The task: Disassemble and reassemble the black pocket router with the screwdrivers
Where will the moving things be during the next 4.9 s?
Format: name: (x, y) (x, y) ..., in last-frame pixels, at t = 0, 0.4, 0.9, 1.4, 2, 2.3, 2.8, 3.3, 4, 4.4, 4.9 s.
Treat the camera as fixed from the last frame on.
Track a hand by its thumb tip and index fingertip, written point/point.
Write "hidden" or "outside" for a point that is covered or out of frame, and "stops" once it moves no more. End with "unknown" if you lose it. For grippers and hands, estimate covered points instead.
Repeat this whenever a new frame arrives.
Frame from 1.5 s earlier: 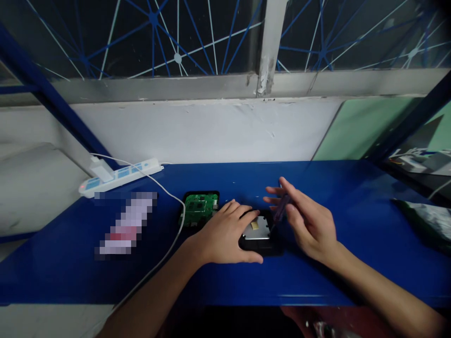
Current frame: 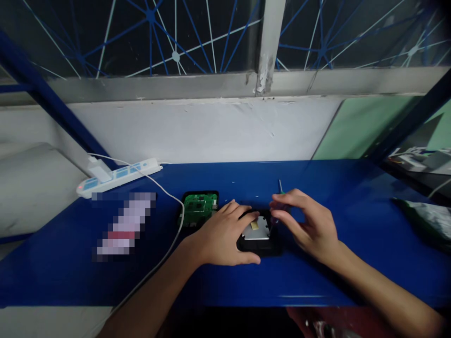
purple and red screwdriver: (273, 215) (276, 215) (279, 205) (261, 199) (262, 204) (264, 207) (263, 208) stops
left hand: (261, 266)/(264, 216) (259, 266)/(261, 216) (261, 258)/(261, 212) (228, 194)/(229, 190) (224, 202)/(231, 208) (226, 204)/(231, 211) (226, 205)/(233, 212) (227, 205)/(233, 211) (227, 214)/(240, 229) (228, 218)/(242, 232) (229, 217)/(243, 233)
right hand: (275, 214)/(273, 199) (274, 213)/(277, 198) (279, 208)/(281, 183) (266, 203)/(271, 197) (274, 202)/(280, 188) (272, 205)/(277, 189) stops

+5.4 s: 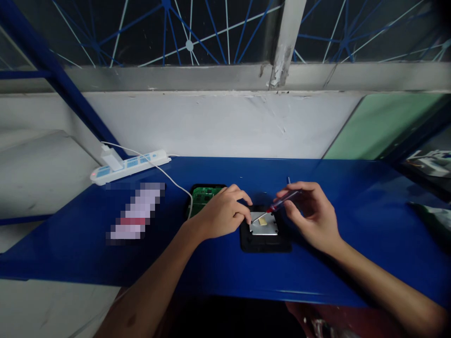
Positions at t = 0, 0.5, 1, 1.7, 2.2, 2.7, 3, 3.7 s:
purple and red screwdriver: (275, 206) (275, 205) (275, 206) (269, 203) (255, 201) (258, 202) (257, 200) (262, 199)
left hand: (237, 211)/(249, 227) (237, 211)/(250, 227) (237, 211)/(249, 228) (239, 212)/(251, 227) (241, 211)/(249, 215) (242, 213)/(251, 217) (256, 237)/(259, 215) (259, 257)/(263, 216)
right hand: (284, 203)/(289, 189) (285, 204)/(289, 190) (284, 205)/(288, 191) (276, 205)/(271, 188) (263, 202)/(250, 175) (267, 200)/(257, 181) (259, 201)/(260, 178) (253, 206)/(254, 183)

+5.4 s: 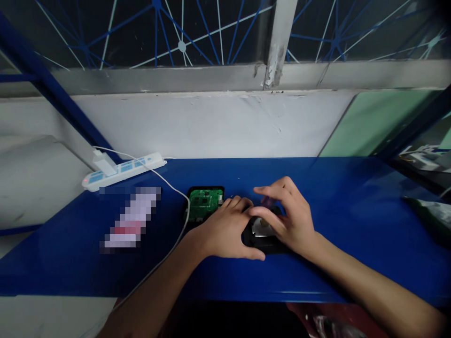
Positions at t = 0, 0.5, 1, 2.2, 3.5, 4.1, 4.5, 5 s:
purple and red screwdriver: (266, 203) (261, 200) (260, 197) (257, 195) hidden hidden hidden hidden
black router cover with metal plate: (262, 233) (263, 232) (263, 232) (261, 233) (277, 235) (322, 250) (318, 249) (318, 249)
green circuit board: (204, 204) (204, 204) (204, 204) (204, 204) (204, 204) (204, 204) (204, 198) (206, 217)
black router case shell: (204, 207) (204, 207) (204, 207) (204, 207) (204, 207) (204, 207) (206, 197) (209, 218)
left hand: (263, 260)/(264, 215) (264, 262)/(261, 215) (264, 263)/(261, 216) (264, 261)/(265, 215) (264, 265)/(269, 221) (318, 285)/(310, 242) (234, 225)/(231, 210) (223, 246)/(232, 240)
right hand: (254, 209)/(254, 188) (255, 204)/(258, 182) (256, 203)/(256, 178) (256, 202)/(252, 177) (296, 173)/(297, 167) (296, 165)/(308, 157) (293, 167)/(301, 160) (292, 165)/(300, 158)

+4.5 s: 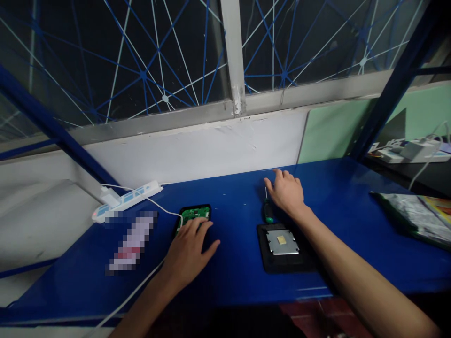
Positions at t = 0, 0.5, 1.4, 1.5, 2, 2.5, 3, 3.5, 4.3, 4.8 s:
green circuit board: (194, 217) (196, 234) (242, 233) (239, 233) (236, 232) (237, 233) (237, 231) (237, 231) (237, 220) (236, 211)
black router case shell: (194, 216) (196, 235) (240, 236) (237, 235) (234, 233) (234, 234) (235, 232) (233, 232) (229, 241) (229, 241)
left hand: (217, 238)/(214, 225) (207, 258)/(215, 252) (248, 256)/(256, 235) (242, 262)/(249, 220) (233, 267)/(235, 209) (233, 262)/(234, 211) (232, 263)/(234, 211) (231, 262)/(232, 211) (230, 244)/(229, 193) (229, 233)/(225, 190)
right hand: (267, 178)/(275, 171) (265, 177)/(273, 170) (258, 179)/(260, 172) (253, 183)/(255, 171) (249, 240)/(247, 211) (255, 258)/(250, 227) (252, 259)/(249, 227) (258, 235)/(239, 214) (256, 228)/(245, 199) (247, 238)/(241, 188)

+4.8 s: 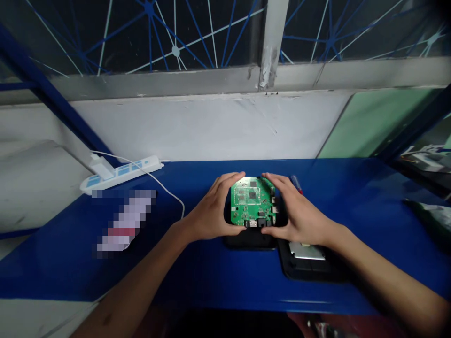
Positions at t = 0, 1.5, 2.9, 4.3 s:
left hand: (243, 226)/(246, 175) (248, 225)/(257, 186) (244, 217)/(237, 168) (248, 226)/(251, 181)
right hand: (265, 235)/(265, 176) (254, 234)/(263, 177) (263, 222)/(274, 164) (263, 225)/(269, 170)

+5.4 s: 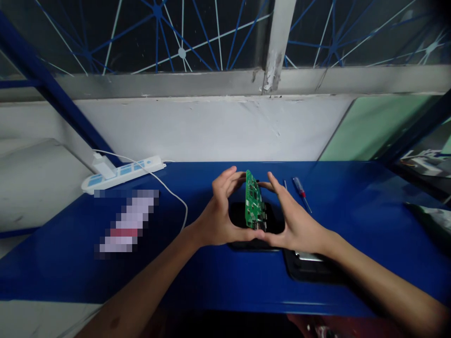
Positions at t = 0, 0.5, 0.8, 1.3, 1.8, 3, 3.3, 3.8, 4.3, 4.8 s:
green circuit board: (254, 201) (253, 198) (252, 203) (250, 203) (251, 207) (254, 220) stops
black router case shell: (254, 229) (254, 229) (254, 229) (254, 229) (254, 229) (254, 229) (264, 225) stops
left hand: (263, 238)/(236, 170) (247, 220)/(241, 169) (246, 226)/(251, 178) (246, 225)/(250, 179) (246, 231)/(250, 184) (245, 258)/(248, 189) (244, 255)/(245, 196) (244, 255)/(246, 204) (244, 256)/(243, 214) (246, 257)/(243, 215)
right hand: (259, 236)/(270, 172) (266, 224)/(273, 169) (268, 228)/(268, 173) (268, 229)/(267, 177) (275, 219)/(264, 181) (279, 232)/(266, 182) (278, 232)/(265, 182) (278, 234)/(263, 187) (276, 229)/(264, 185) (274, 223)/(264, 183)

